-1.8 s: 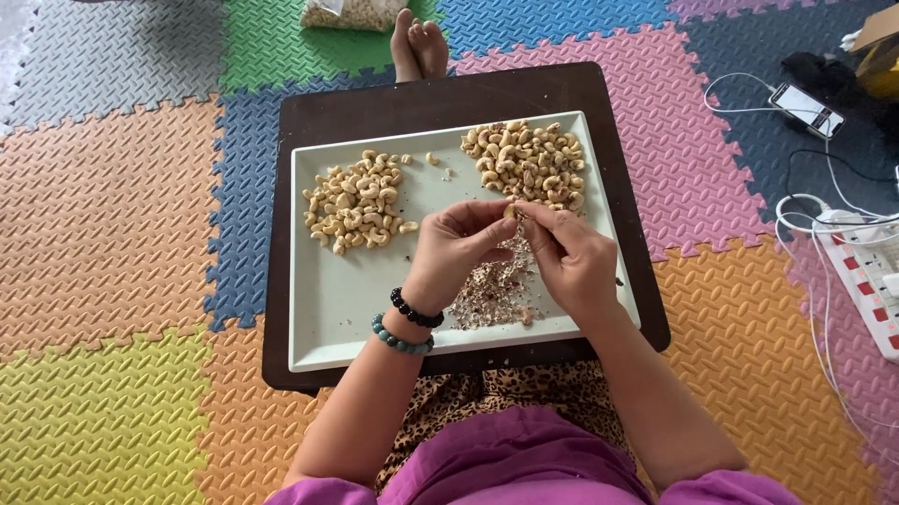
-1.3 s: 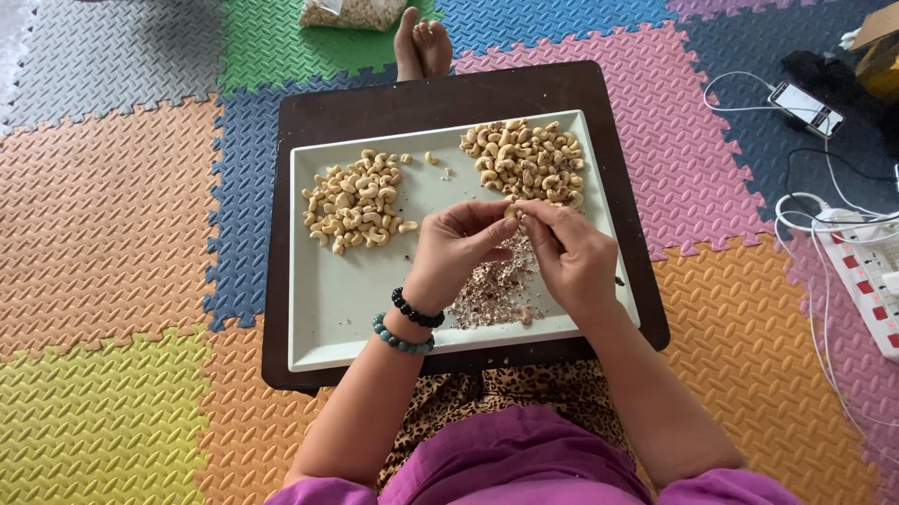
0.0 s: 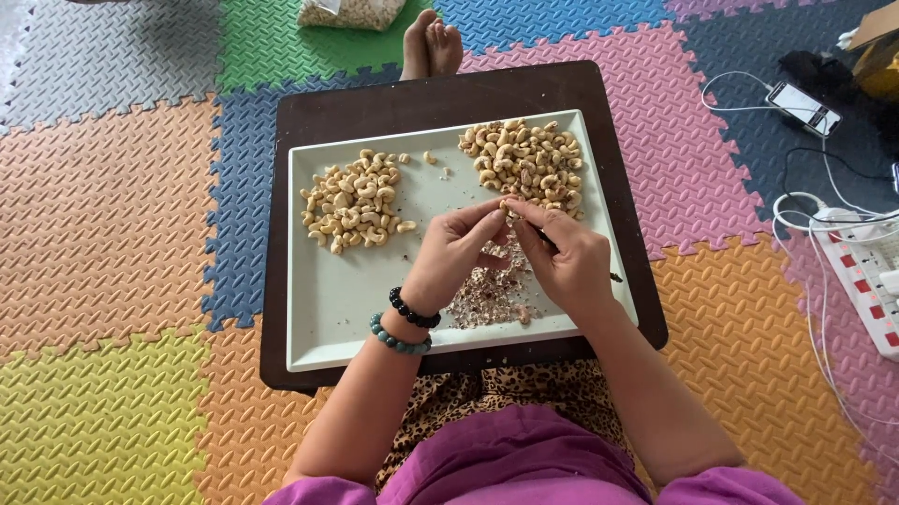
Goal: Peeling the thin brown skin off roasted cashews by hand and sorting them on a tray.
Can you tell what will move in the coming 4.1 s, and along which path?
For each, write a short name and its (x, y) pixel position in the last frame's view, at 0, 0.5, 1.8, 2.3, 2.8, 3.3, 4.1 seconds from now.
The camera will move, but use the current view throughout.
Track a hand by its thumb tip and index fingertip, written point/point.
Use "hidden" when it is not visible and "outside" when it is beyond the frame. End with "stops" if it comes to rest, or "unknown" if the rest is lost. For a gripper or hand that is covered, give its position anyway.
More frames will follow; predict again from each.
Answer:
small black-handled knife: (555, 243) (555, 245) (559, 243) (561, 244) (569, 245) (565, 242) (575, 234)
left hand: (497, 214)/(505, 195) (497, 219)/(502, 193) (502, 220)/(507, 208) (505, 221)/(506, 209) (505, 221)/(501, 206) (408, 166)/(414, 159) (493, 185)/(481, 175)
right hand: (513, 224)/(508, 206) (515, 223)/(511, 207) (516, 220)/(512, 211) (522, 224)/(513, 212) (519, 227)/(513, 209) (524, 218)/(518, 208) (548, 207)/(540, 195)

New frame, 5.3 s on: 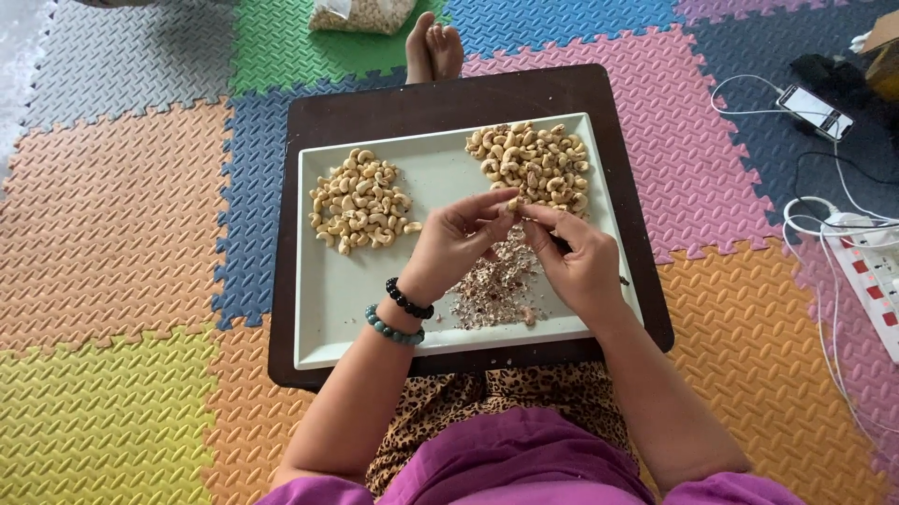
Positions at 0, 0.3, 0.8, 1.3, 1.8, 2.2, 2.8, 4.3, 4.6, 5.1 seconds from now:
left hand: (510, 221)/(510, 191) (510, 225)/(511, 203) (506, 225)/(506, 211) (500, 218)/(505, 204) (501, 221)/(505, 210) (498, 216)/(502, 218) (491, 212)/(498, 206) (494, 214)/(498, 208) stops

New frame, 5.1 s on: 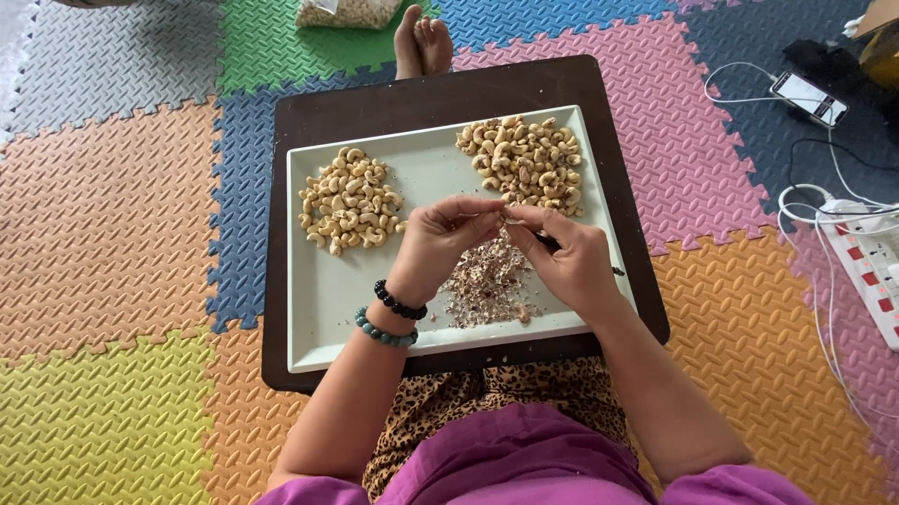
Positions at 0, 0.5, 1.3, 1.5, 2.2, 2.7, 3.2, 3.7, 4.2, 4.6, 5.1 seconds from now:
small black-handled knife: (555, 243) (565, 241) (557, 241) (558, 241) (557, 242) (561, 240) (558, 242) (570, 241) (573, 233) (591, 226) (598, 225)
left hand: (491, 216)/(494, 204) (486, 212)/(491, 206) (491, 214)/(494, 200) (496, 216)/(498, 202) (497, 218)/(498, 204) (488, 212)/(494, 199) (495, 213)/(495, 201) (492, 208)/(494, 200) (485, 205)/(490, 190) (414, 168)/(417, 153) (494, 215)/(517, 212)
right hand: (504, 228)/(506, 210) (511, 227)/(506, 216) (507, 224)/(508, 208) (511, 222)/(510, 208) (505, 228)/(509, 211) (522, 224)/(515, 210) (508, 224)/(511, 209) (515, 226)/(509, 211) (542, 206)/(534, 194) (568, 198)/(586, 182) (573, 195)/(586, 189)

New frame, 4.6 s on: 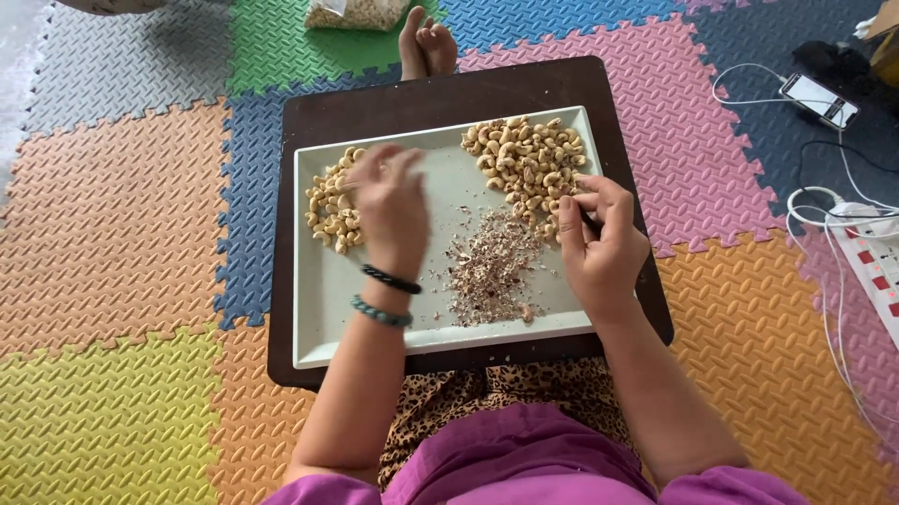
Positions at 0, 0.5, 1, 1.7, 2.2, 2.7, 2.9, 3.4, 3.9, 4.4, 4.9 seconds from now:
small black-handled knife: (591, 226) (598, 224) (591, 226) (562, 241) (566, 240) (567, 245) (569, 243) (561, 241) stops
left hand: (416, 168)/(419, 153) (496, 216)/(518, 212) (463, 185)/(473, 178) (507, 220)/(511, 204) (508, 223)/(509, 193) (505, 224)/(506, 198) (507, 223)/(508, 199) (500, 219)/(504, 197) (500, 219)/(506, 199) (509, 224)/(504, 195) (511, 225)/(497, 202)
right hand: (568, 198)/(586, 182) (573, 195)/(586, 188) (568, 197)/(571, 189) (518, 221)/(517, 208) (528, 218)/(522, 206) (524, 226)/(522, 218) (528, 224)/(524, 216) (523, 219)/(519, 203) (522, 219)/(516, 209) (518, 221)/(518, 206) (511, 222)/(509, 206)

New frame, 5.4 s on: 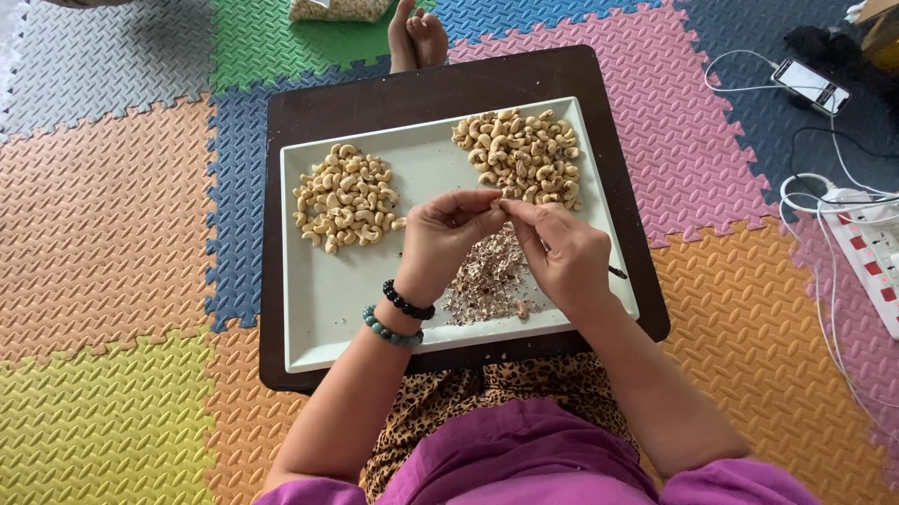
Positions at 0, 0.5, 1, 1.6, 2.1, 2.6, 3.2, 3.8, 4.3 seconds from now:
right hand: (516, 217)/(507, 209) (522, 208)/(512, 199) (511, 217)/(506, 209) (518, 217)/(508, 205) (514, 218)/(507, 207) (520, 217)/(512, 199) (512, 216)/(513, 201) (524, 212)/(522, 196) (518, 215)/(513, 204)

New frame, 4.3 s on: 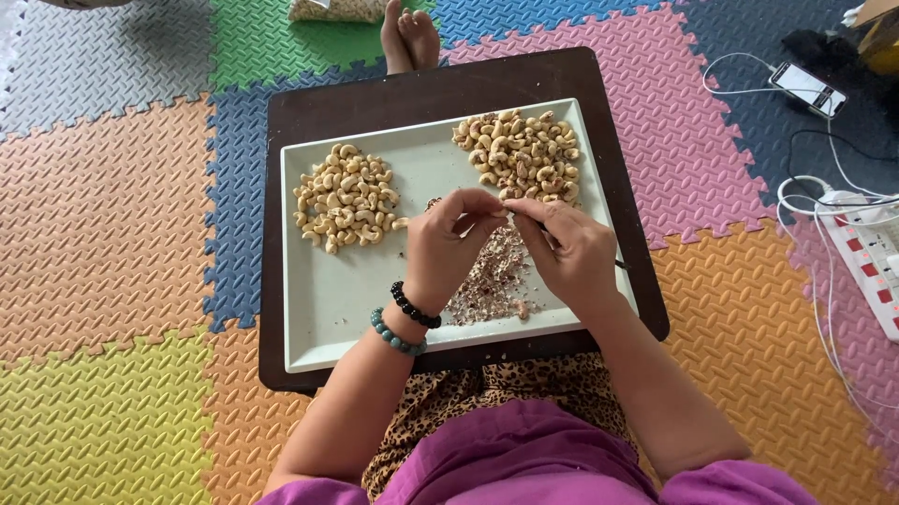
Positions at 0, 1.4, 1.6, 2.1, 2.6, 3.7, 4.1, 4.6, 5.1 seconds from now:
small black-handled knife: (558, 238) (582, 224) (581, 221) (556, 233) (561, 237) (555, 234) stops
left hand: (504, 216)/(495, 202) (504, 198)/(514, 185) (502, 201)/(501, 191) (491, 212)/(500, 189) (497, 219)/(502, 205) (487, 202)/(492, 190) (482, 199)/(490, 193) (487, 206)/(490, 179) (496, 216)/(500, 188)
right hand: (517, 215)/(512, 204) (559, 193)/(556, 177) (560, 193)/(554, 177) (522, 215)/(518, 197) (512, 215)/(508, 205) (519, 211)/(517, 193) (511, 216)/(510, 200) (521, 211)/(514, 198) (507, 221)/(506, 201)

